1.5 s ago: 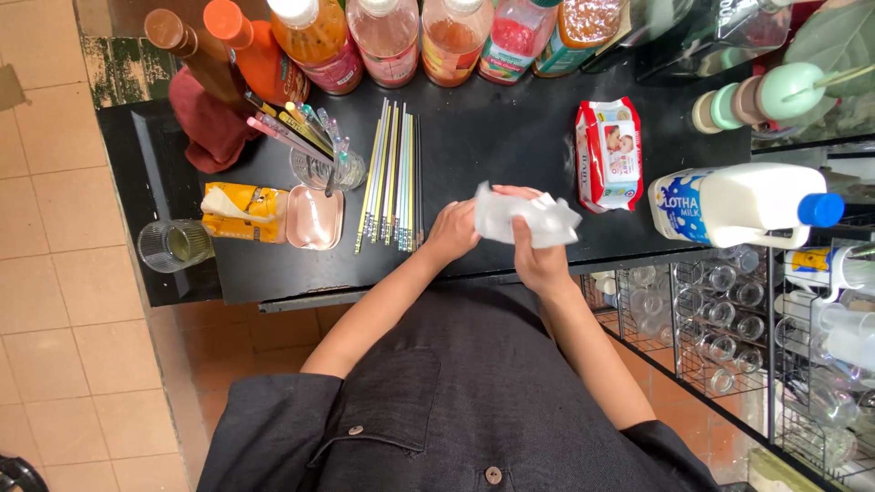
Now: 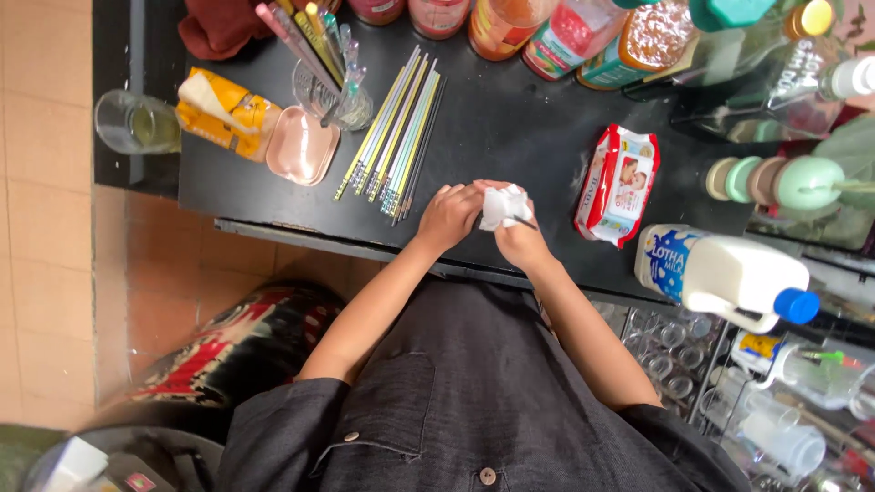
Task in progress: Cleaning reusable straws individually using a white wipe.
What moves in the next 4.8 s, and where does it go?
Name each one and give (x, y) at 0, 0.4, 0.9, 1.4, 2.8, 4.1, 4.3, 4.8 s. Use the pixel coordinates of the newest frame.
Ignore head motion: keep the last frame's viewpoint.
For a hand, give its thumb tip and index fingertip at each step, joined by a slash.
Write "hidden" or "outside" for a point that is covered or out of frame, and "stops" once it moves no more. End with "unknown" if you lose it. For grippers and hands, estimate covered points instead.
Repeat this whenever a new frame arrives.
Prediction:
white wipe: (505, 206) (542, 232) (505, 219) (525, 213) (527, 247) (554, 216) (534, 215) (527, 204)
black reusable straw: (509, 216) (492, 210) hidden hidden (487, 209) hidden hidden hidden
black reusable straw: (334, 108) (334, 108) (334, 108) (334, 108) (334, 108) hidden hidden (372, 97)
left hand: (479, 209)/(487, 197) (481, 211)/(476, 208) (472, 213)/(474, 201) (492, 215)/(492, 207) (477, 209)/(483, 209) (449, 172)/(415, 115) (441, 173)/(406, 114) (376, 119)/(353, 83)
right hand: (505, 223)/(478, 190) (511, 218)/(498, 188) (498, 216)/(493, 196) (512, 210)/(502, 197) (516, 233)/(508, 209) (537, 222)/(524, 201) (515, 228)/(507, 208) (517, 216)/(504, 218)

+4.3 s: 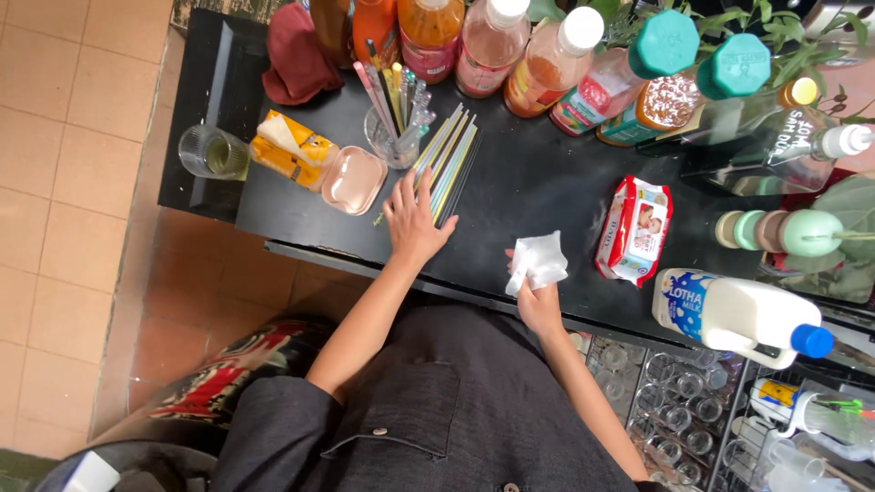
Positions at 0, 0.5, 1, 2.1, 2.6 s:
white wipe: (537, 261) (531, 251) (505, 246) (568, 238) (538, 254)
black reusable straw: hidden (397, 152) (374, 178) (516, 256) (531, 253)
left hand: (453, 220)/(425, 168) (403, 170)/(387, 141) (378, 232)/(379, 206) (504, 264)/(510, 257) (511, 252)/(522, 244)
right hand: (520, 273)/(512, 254) (522, 262)/(509, 264) (509, 253)/(515, 242) (555, 246)/(543, 241) (526, 260)/(520, 248)

